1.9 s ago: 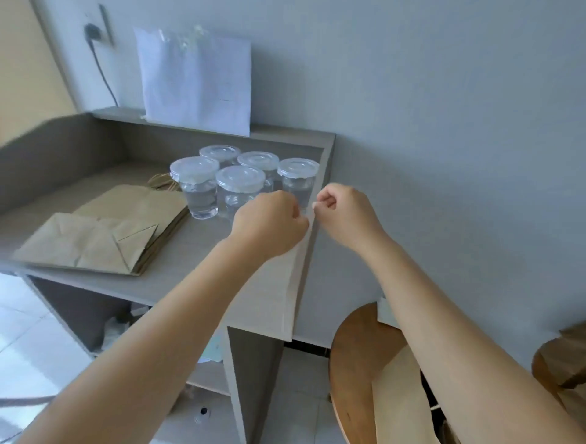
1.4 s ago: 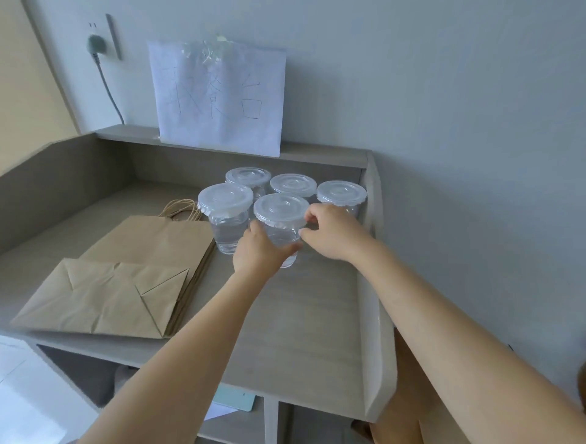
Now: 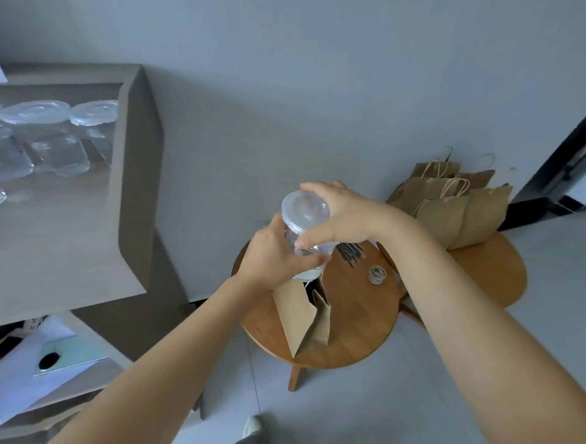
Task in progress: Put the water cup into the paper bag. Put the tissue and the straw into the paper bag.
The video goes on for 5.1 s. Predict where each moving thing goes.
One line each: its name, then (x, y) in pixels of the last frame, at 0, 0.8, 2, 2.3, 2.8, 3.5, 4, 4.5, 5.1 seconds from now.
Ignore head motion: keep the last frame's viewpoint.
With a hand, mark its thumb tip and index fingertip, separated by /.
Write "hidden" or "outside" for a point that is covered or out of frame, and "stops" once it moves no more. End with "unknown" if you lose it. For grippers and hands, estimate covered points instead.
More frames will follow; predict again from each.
clear lidded water cup: (307, 233) (323, 243) (314, 259) (321, 262) (302, 281) (304, 308) (298, 302) (294, 301) (297, 285)
brown paper bag with handles: (302, 313) (303, 317) (301, 311) (305, 312) (303, 314) (311, 324) (310, 323) (309, 320) (306, 311)
left hand: (328, 256)/(303, 216) (289, 247)/(287, 267) (305, 296)/(295, 248) (293, 300)/(294, 252) (288, 286)/(288, 252) (298, 314)/(284, 259) (298, 311)/(285, 257) (297, 310)/(284, 256) (282, 258)/(288, 235)
right hand: (292, 244)/(298, 181) (321, 260)/(322, 217) (307, 277)/(317, 237) (311, 274)/(328, 243) (299, 303)/(301, 262) (310, 318)/(310, 287) (301, 317)/(302, 281) (294, 313)/(298, 279) (309, 258)/(309, 260)

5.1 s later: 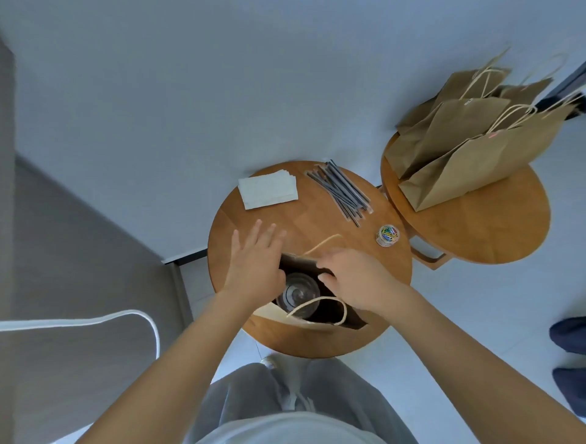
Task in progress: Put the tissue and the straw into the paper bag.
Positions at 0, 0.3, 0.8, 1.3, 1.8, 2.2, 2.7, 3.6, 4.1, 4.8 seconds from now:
white tissue: (267, 189) (267, 189) (267, 189) (267, 189) (267, 186) (267, 187) (311, 189) (307, 208) (318, 174) (330, 199)
wrapped black straw: hidden hidden hidden hidden hidden hidden (332, 178) (330, 184) (323, 183) (333, 211)
left hand: (277, 264)/(282, 224) (281, 212)/(283, 210) (270, 192)/(268, 192) (277, 193)/(273, 189) (274, 192)/(272, 190) (276, 193)/(272, 190) (296, 179)/(301, 182) (300, 196)/(301, 199) (321, 172)/(319, 169) (287, 206)/(287, 199)
right hand: (319, 269)/(317, 266) (336, 206)/(335, 214) (304, 202)/(306, 208) (301, 209)/(302, 213) (297, 205)/(297, 208) (300, 209)/(298, 212) (309, 187)/(312, 183) (330, 190)/(330, 192) (314, 194)/(320, 194) (331, 188)/(332, 188)

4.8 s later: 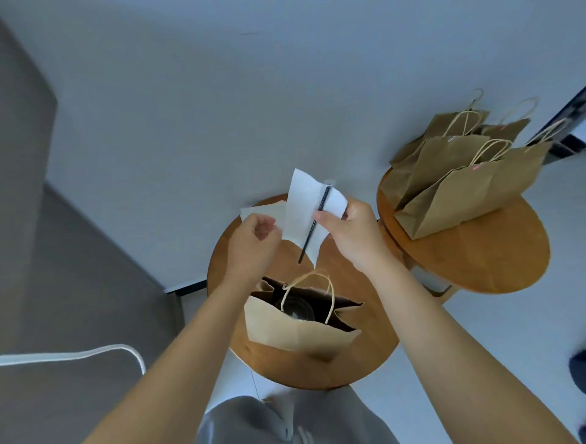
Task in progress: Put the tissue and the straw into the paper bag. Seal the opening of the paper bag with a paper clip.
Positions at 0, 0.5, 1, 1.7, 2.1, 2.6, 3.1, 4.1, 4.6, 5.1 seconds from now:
white tissue: (312, 215) (299, 240) (315, 246) (301, 292) (276, 295) hidden hidden hidden hidden hidden
wrapped black straw: (314, 224) (301, 251) (312, 256) (299, 299) (276, 303) hidden hidden hidden hidden hidden
left hand: (277, 226)/(277, 219) (286, 289)/(283, 287) (275, 354)/(269, 272) (274, 352)/(267, 274) (276, 355)/(264, 269) (270, 335)/(258, 267) (260, 326)/(259, 260) (317, 232)/(328, 234) (371, 248)/(369, 253) (369, 255)/(371, 259)
right hand: (314, 207)/(313, 205) (304, 231)/(307, 232) (320, 242)/(333, 237) (302, 288)/(310, 282) (276, 299)/(276, 303) (273, 303)/(269, 298) (328, 341)/(345, 279) (367, 276)/(356, 271) (392, 260)/(389, 261) (385, 258)/(382, 262)

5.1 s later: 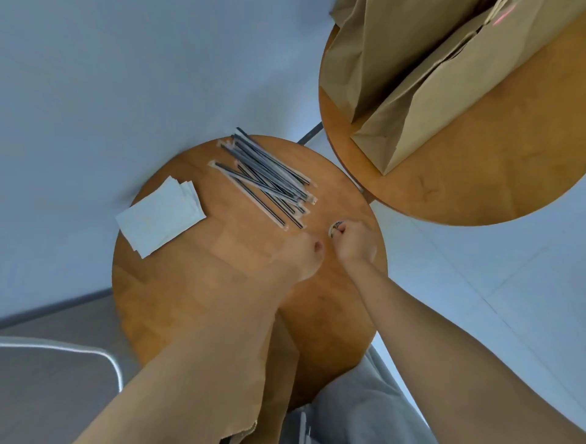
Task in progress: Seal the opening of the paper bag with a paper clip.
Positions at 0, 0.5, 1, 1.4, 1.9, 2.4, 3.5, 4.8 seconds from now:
brown paper bag with handles: (270, 385) (270, 385) (270, 385) (270, 385) (231, 383) (230, 385) (227, 407) (213, 429)
yellow paper clip: hidden hidden (264, 290) (191, 440) outside outside hidden (199, 433)
left hand: (313, 246)/(316, 255) (312, 252)/(317, 262) (217, 295)/(236, 288) outside outside outside/(194, 443) (186, 438)/(191, 420) outside/(155, 439)
right hand: (343, 229)/(338, 237) (339, 231)/(341, 231) (265, 305)/(257, 307) outside outside outside outside outside/(232, 420)

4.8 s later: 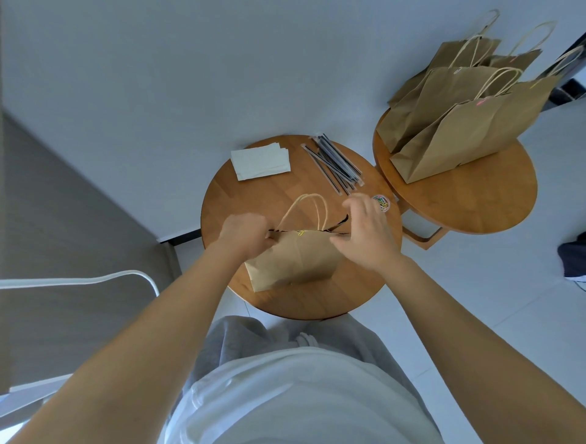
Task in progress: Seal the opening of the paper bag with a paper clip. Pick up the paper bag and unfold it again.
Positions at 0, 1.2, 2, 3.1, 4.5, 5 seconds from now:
brown paper bag with handles: (295, 254) (464, 225) (454, 174) (463, 163) stops
yellow paper clip: (301, 233) (523, 191) (495, 136) hidden hidden hidden
left hand: (275, 233)/(267, 235) (489, 186)/(478, 194) (470, 134)/(464, 144) (456, 171)/(442, 159) unknown
right hand: (335, 236)/(341, 207) (568, 191)/(566, 196) (528, 123)/(524, 134) (507, 150)/(493, 146) outside outside

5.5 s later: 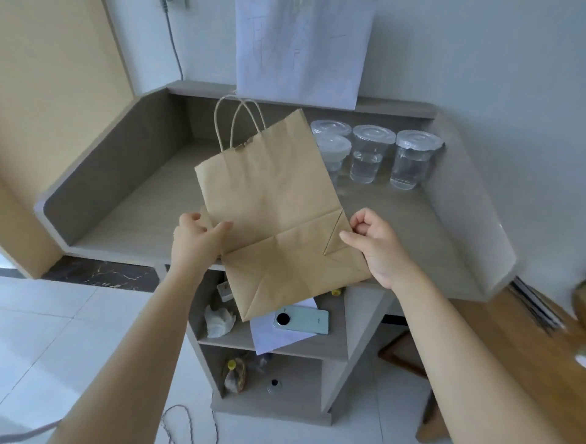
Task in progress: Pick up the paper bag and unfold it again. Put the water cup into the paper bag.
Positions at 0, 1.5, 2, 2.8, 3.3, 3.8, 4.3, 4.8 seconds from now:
brown paper bag with handles: (279, 215) outside outside (558, 364) (525, 357) (522, 338) (516, 362) (516, 362)
left hand: (228, 217)/(200, 214) outside (539, 345)/(544, 357) (504, 329)/(502, 324) (501, 312)/(497, 318) (517, 298)/(512, 303) (585, 278)/(569, 274) (453, 189)/(460, 196)
right hand: (339, 235)/(350, 231) outside outside outside outside (583, 340)/outside outside (470, 173)/(468, 173)

